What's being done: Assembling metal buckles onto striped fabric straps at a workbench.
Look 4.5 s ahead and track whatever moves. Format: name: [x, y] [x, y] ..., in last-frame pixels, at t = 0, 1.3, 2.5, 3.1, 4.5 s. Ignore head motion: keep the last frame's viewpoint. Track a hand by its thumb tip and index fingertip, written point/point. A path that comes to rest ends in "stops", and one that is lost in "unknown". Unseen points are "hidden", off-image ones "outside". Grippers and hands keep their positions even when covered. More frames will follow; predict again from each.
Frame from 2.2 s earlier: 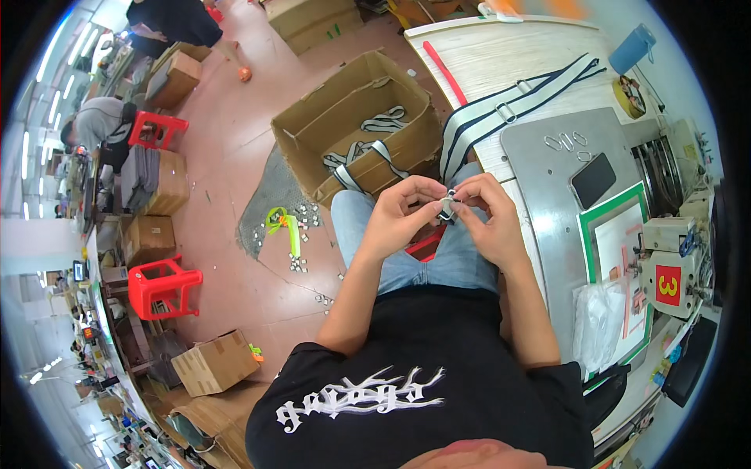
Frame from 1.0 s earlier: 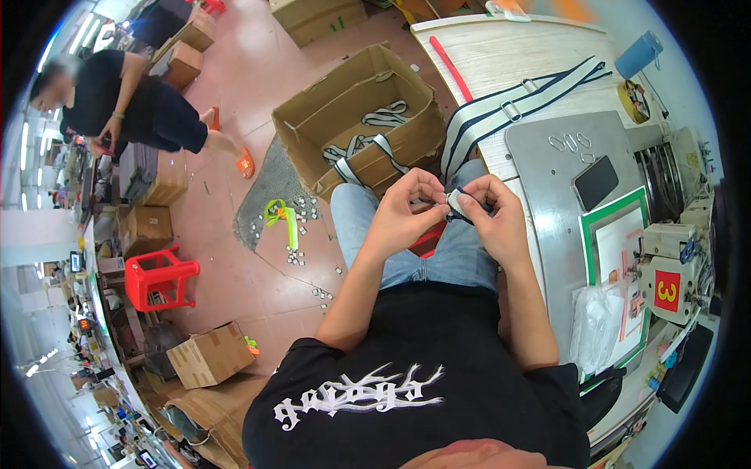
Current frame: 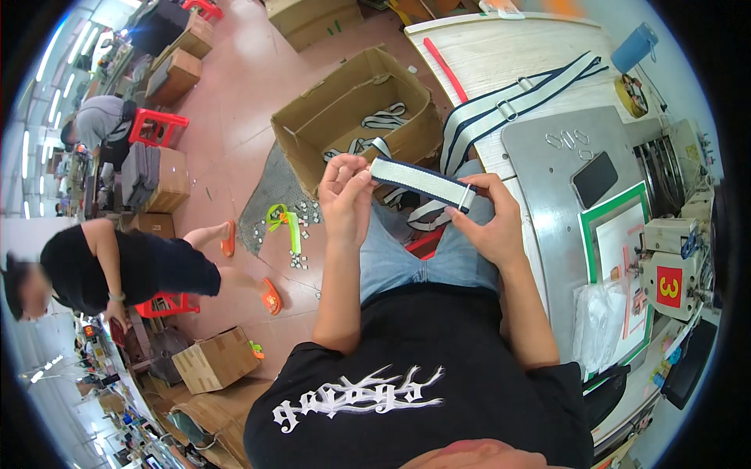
white and navy striped strap with buckle: [425, 185] [390, 241] [511, 104] [513, 112] [501, 118]
white and navy striped strap with buckle: [381, 147] [381, 147] [381, 147] [381, 147] [364, 146]
left hand: [362, 174]/[356, 156] [399, 219]/[404, 205] [380, 158]/[377, 159] [434, 180]/[432, 151] [337, 129]/[336, 114]
right hand: [453, 211]/[467, 185] [402, 247]/[407, 209] [613, 85]/[619, 86] [606, 58]/[616, 64] [366, 184]/[365, 191]

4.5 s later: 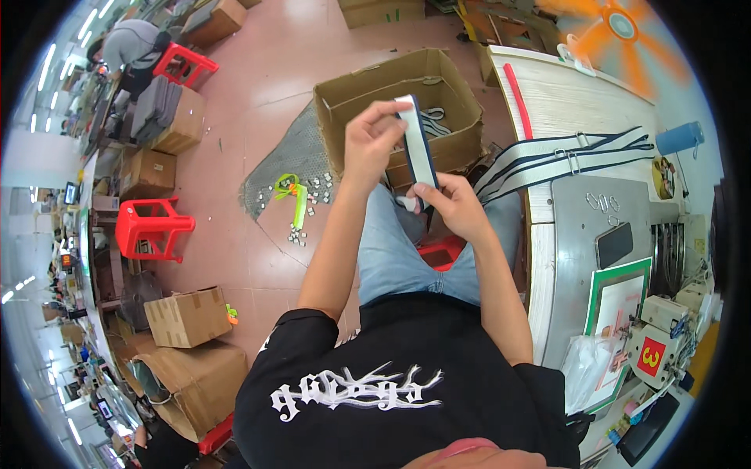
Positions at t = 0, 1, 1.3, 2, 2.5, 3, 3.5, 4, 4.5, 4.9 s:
white and navy striped strap with buckle: [417, 147] [478, 215] [448, 180] [482, 228] [428, 147] [419, 105] [458, 195] [460, 218] [465, 181] [459, 200]
left hand: [404, 124]/[408, 109] [462, 197]/[496, 189] [398, 119]/[412, 116] [471, 261]/[477, 255] [428, 110]/[431, 81] outside [252, 50]/[245, 40] [431, 140]/[459, 120] [437, 114]/[464, 122] [386, 89]/[398, 86]
right hand: [417, 189]/[411, 194] [490, 226]/[485, 208] [484, 245]/[482, 218] [503, 236]/[513, 194] [428, 211]/[430, 197] [431, 194]/[418, 189] [616, 393]/[598, 381] [488, 250]/[474, 225] [488, 244]/[502, 203] [533, 359]/[509, 333]

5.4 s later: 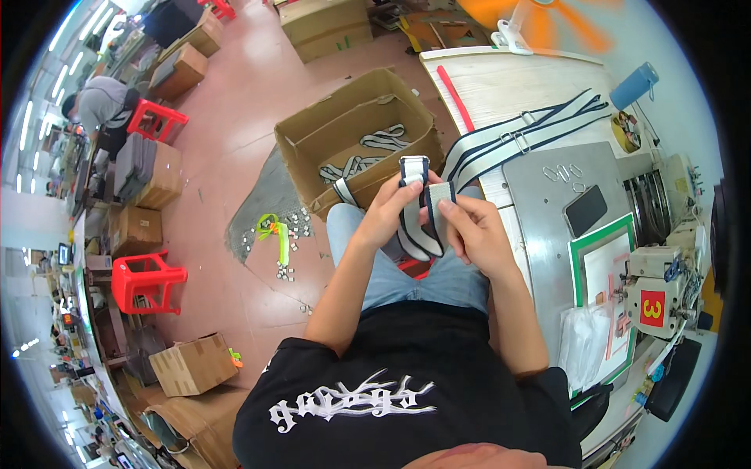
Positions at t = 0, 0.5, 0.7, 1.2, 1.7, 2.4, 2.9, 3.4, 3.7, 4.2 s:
white and navy striped strap with buckle: [420, 213] [403, 202] [418, 216] [439, 213] [435, 210] [436, 217] [459, 227] [454, 223] [452, 217] [457, 215]
small metal ring: hidden hidden [545, 180] [475, 212] [465, 215] [464, 229] hidden hidden hidden hidden
left hand: [418, 183]/[433, 182] [415, 198]/[415, 196] [429, 213]/[429, 205] [465, 221]/[457, 218] [459, 221]/[455, 211] [457, 234]/[454, 222] [429, 218]/[435, 217] [447, 206]/[464, 191] [443, 220]/[460, 199] [449, 217]/[455, 195]
right hand: [444, 204]/[433, 225] [535, 180]/[537, 170] [548, 185]/[551, 174] [478, 217]/[485, 214] [467, 225]/[471, 213] [473, 227]/[474, 225] [543, 199]/[539, 187] [480, 247]/[481, 212] [471, 226]/[470, 215] [470, 224]/[470, 216]

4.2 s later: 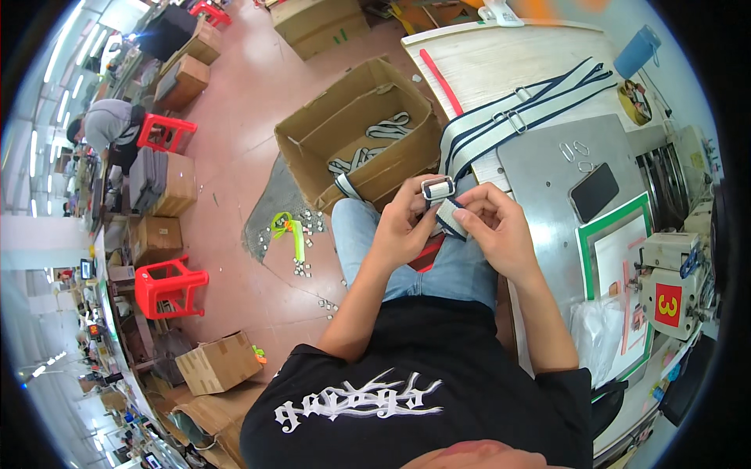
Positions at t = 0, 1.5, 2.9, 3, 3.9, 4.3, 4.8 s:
white and navy striped strap with buckle: [446, 206] [456, 208] [456, 214] [454, 215] [460, 223] [425, 210] [353, 204]
left hand: [439, 209]/[444, 185] [446, 220]/[443, 209] [448, 224]/[449, 206] [449, 225]/[449, 206] [440, 217]/[434, 207] [422, 204]/[445, 191] [238, 186]/[250, 170]
right hand: [459, 216]/[459, 207] [469, 202]/[473, 193] [467, 211]/[470, 201] [462, 216]/[466, 207] [449, 240]/[449, 205] [443, 232]/[454, 204] [447, 244]/[454, 216]

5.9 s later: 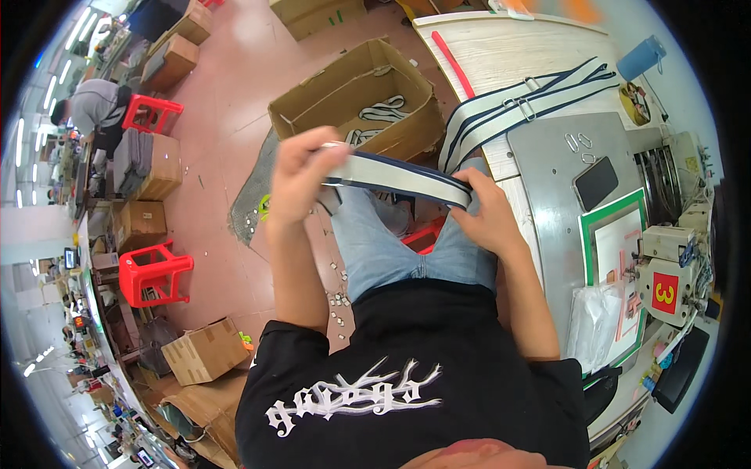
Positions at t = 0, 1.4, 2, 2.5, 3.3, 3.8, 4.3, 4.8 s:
white and navy striped strap with buckle: [399, 177] [498, 132] [530, 129] [521, 117] stops
white and navy striped strap with buckle: [342, 165] [342, 165] [342, 165] [337, 163] [369, 167] [377, 226] [390, 183] [349, 213]
left hand: [346, 148]/[341, 164] [412, 156]/[405, 160] [398, 198]/[400, 194] [352, 173]/[351, 166] [362, 179]/[356, 150] [346, 170]/[350, 161] [414, 253]/[420, 227] [325, 183]/[366, 187]
right hand: [455, 209]/[456, 183] [623, 76]/[622, 81] [613, 77]/[612, 76] [582, 180]/[577, 178] [401, 195]/[398, 183] [430, 269]/[419, 289] [392, 153]/[376, 158] [371, 202]/[359, 205]

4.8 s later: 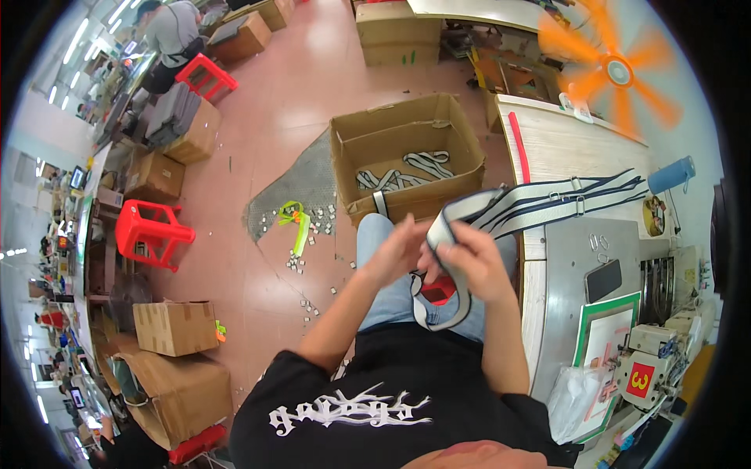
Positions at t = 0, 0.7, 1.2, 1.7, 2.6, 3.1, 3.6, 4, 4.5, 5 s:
white and navy striped strap with buckle: [446, 252] [413, 223] [441, 212] [486, 241] [404, 207] [418, 259] [476, 235] [487, 223] [452, 224] [456, 247]
left hand: [401, 216]/[441, 234] [393, 149]/[391, 122] [434, 178]/[451, 175] [475, 232]/[478, 187] [304, 96]/[320, 97] [157, 166]/[164, 159] [467, 226]/[484, 197] [479, 189]/[487, 202] [357, 108]/[372, 106] [427, 148]/[435, 157]
right hand: [441, 247]/[428, 246] [449, 308]/[438, 311] [435, 261]/[455, 222] [451, 247]/[466, 223] [469, 305]/[470, 303] [575, 302]/[571, 311] [476, 232]/[468, 217] [484, 232]/[483, 213] [493, 308]/[489, 300] [505, 335]/[503, 310]

